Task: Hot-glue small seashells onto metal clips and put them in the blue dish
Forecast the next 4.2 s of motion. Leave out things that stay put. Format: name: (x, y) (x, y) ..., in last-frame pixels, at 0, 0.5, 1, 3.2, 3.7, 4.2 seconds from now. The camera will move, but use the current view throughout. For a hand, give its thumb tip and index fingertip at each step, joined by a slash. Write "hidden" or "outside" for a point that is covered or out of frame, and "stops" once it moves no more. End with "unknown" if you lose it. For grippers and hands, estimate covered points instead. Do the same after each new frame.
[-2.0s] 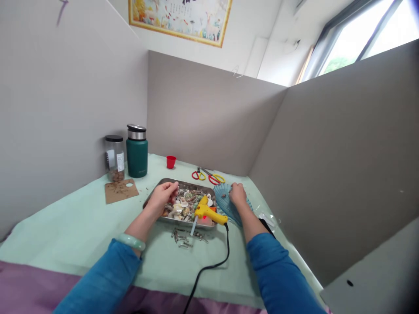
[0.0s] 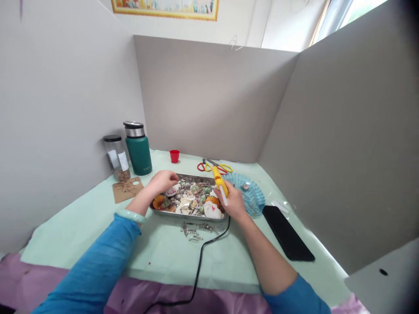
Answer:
yellow hot glue gun: (220, 181) (221, 183) (229, 182) (207, 196) (206, 193) (206, 191)
left hand: (178, 183)/(178, 182) (180, 184)/(184, 185) (185, 189)/(188, 190) (181, 181)/(181, 182) (159, 172)/(163, 166) (158, 173)/(160, 168)
right hand: (217, 189)/(217, 183) (217, 192)/(219, 184) (221, 188)/(226, 185) unknown

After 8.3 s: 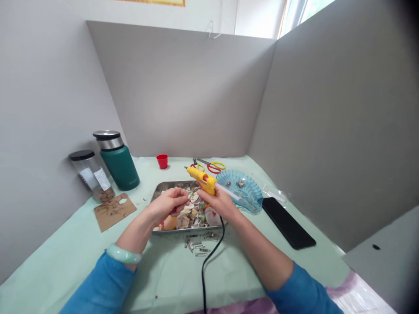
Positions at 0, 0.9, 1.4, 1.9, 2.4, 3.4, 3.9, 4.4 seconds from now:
yellow hot glue gun: (204, 179) (210, 182) (202, 187) (206, 183) (206, 183) (208, 182) (203, 192) (198, 195)
small metal clip: (191, 194) (193, 200) (194, 202) (195, 201) (196, 200) (191, 195) (177, 183) (177, 183)
left hand: (193, 197)/(187, 200) (182, 217)/(183, 218) (191, 205)/(191, 206) (192, 201)/(192, 203) (193, 199)/(193, 200) (189, 196)/(189, 196) (173, 185)/(174, 184) (173, 185)/(175, 185)
right hand: (199, 191)/(198, 187) (205, 193)/(206, 192) (198, 199)/(202, 197) (198, 197)/(198, 192) (198, 198)/(198, 190) (201, 194)/(200, 188) (196, 202)/(195, 198) (195, 207)/(197, 207)

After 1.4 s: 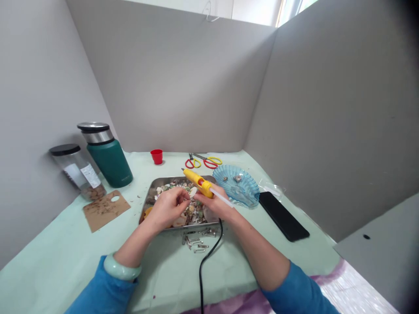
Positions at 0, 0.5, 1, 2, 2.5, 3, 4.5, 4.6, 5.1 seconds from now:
yellow hot glue gun: (200, 183) (203, 179) (204, 179) (206, 178) (200, 188) stops
small metal clip: (191, 199) (192, 198) (193, 196) (188, 191) (173, 179) stops
left hand: (188, 202)/(188, 202) (189, 198)/(189, 199) (190, 196)/(190, 196) (186, 192)/(186, 193) (169, 181)/(170, 181) stops
right hand: (195, 196)/(199, 193) (195, 194)/(195, 188) (196, 194)/(195, 187) (199, 191)/(197, 184) (194, 199)/(192, 194) (192, 204)/(194, 203) stops

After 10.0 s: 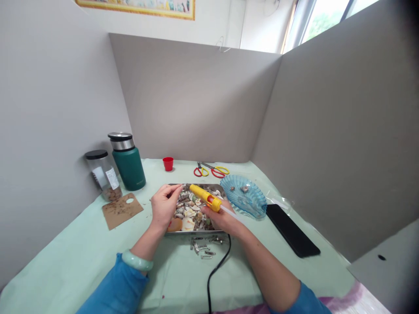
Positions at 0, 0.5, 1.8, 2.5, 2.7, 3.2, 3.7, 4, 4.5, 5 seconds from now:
yellow hot glue gun: (206, 197) (207, 197) (205, 199) (205, 199) (205, 198) (210, 193) (205, 187) (202, 191) (207, 193) (225, 184)
small metal clip: (185, 185) (185, 185) (185, 186) (185, 186) (185, 186) (186, 185) (188, 198) (191, 196) (195, 193) (200, 190)
left hand: (182, 188)/(183, 187) (182, 188)/(183, 186) (182, 188)/(183, 187) (182, 188)/(183, 187) (181, 188)/(183, 187) (183, 186)/(184, 187) (185, 190)/(186, 191) (185, 191)/(185, 191) (189, 193)/(192, 190) (198, 187)/(197, 190)
right hand: (203, 208)/(207, 209) (203, 208)/(207, 209) (202, 209)/(207, 210) (202, 210)/(208, 211) (202, 209)/(208, 210) (206, 202)/(206, 199) (195, 198)/(196, 191) (193, 202)/(195, 193) (197, 201)/(199, 194) (208, 190)/(214, 185)

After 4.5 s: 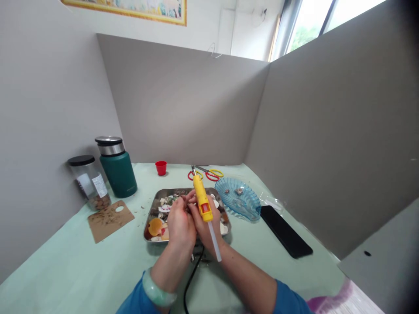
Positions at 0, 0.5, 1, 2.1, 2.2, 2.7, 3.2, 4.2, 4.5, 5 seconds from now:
yellow hot glue gun: (202, 198) (220, 188) (217, 189) (217, 193) (217, 193) (216, 195) (214, 196) (219, 189) stops
small metal clip: (190, 198) (195, 195) (197, 197) (199, 198) (199, 198) (199, 198) (199, 199) stops
left hand: (184, 198)/(186, 196) (193, 192)/(192, 195) (197, 196)/(195, 197) (199, 199)/(196, 196) (199, 199)/(196, 196) (196, 200)/(196, 197) (195, 201)/(197, 198) (196, 200)/(197, 197) (196, 201)/(198, 198) (198, 203)/(200, 199)
right hand: (192, 207)/(194, 199) (203, 195)/(209, 190) (201, 197)/(207, 191) (204, 197)/(208, 194) (204, 197)/(207, 194) (204, 200)/(207, 196) (203, 200)/(206, 197) (203, 201)/(209, 192) stops

